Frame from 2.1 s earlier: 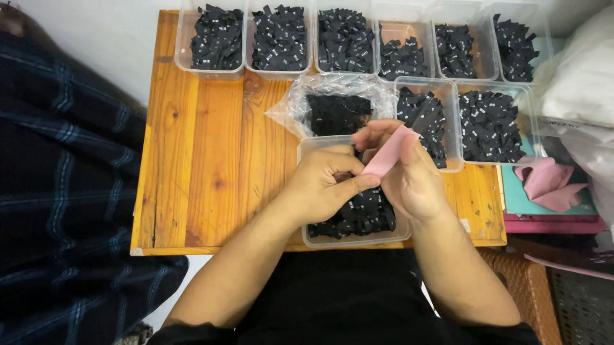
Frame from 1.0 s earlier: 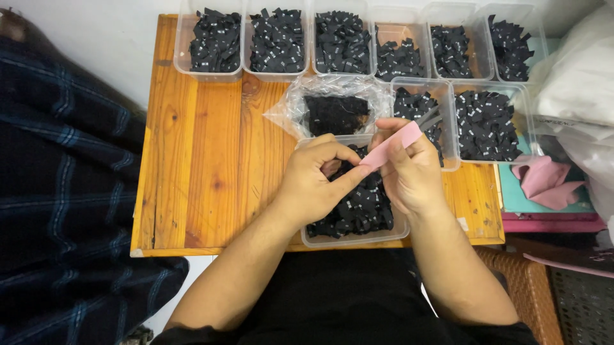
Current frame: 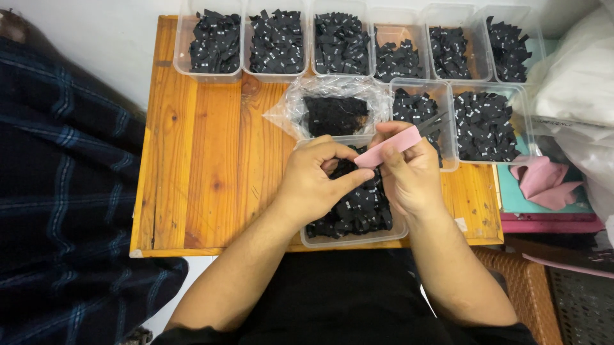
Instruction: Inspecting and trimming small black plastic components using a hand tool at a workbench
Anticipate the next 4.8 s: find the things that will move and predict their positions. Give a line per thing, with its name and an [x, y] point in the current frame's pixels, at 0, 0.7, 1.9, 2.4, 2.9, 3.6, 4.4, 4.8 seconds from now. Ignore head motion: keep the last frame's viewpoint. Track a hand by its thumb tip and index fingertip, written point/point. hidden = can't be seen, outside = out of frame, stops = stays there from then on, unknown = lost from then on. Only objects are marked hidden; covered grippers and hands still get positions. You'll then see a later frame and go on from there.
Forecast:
left hand: [372, 172]/[363, 156] [367, 167]/[360, 159] [359, 166]/[359, 161] [355, 169]/[355, 167] [358, 162]/[358, 158] [365, 163]/[365, 153] [360, 168]/[364, 161] [358, 169]/[359, 161]

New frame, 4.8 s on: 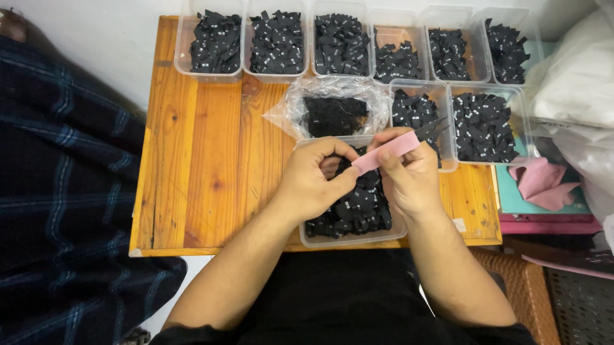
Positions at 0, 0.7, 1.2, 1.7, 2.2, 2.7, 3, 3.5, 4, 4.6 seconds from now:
right hand: [382, 150]/[381, 139] [373, 154]/[374, 144] [373, 158]/[373, 147] [382, 150]/[380, 141] [383, 149]/[383, 141] [377, 149]/[379, 142] [383, 149]/[381, 140] [379, 148]/[381, 140] [387, 144]/[387, 137] [384, 143]/[385, 136]

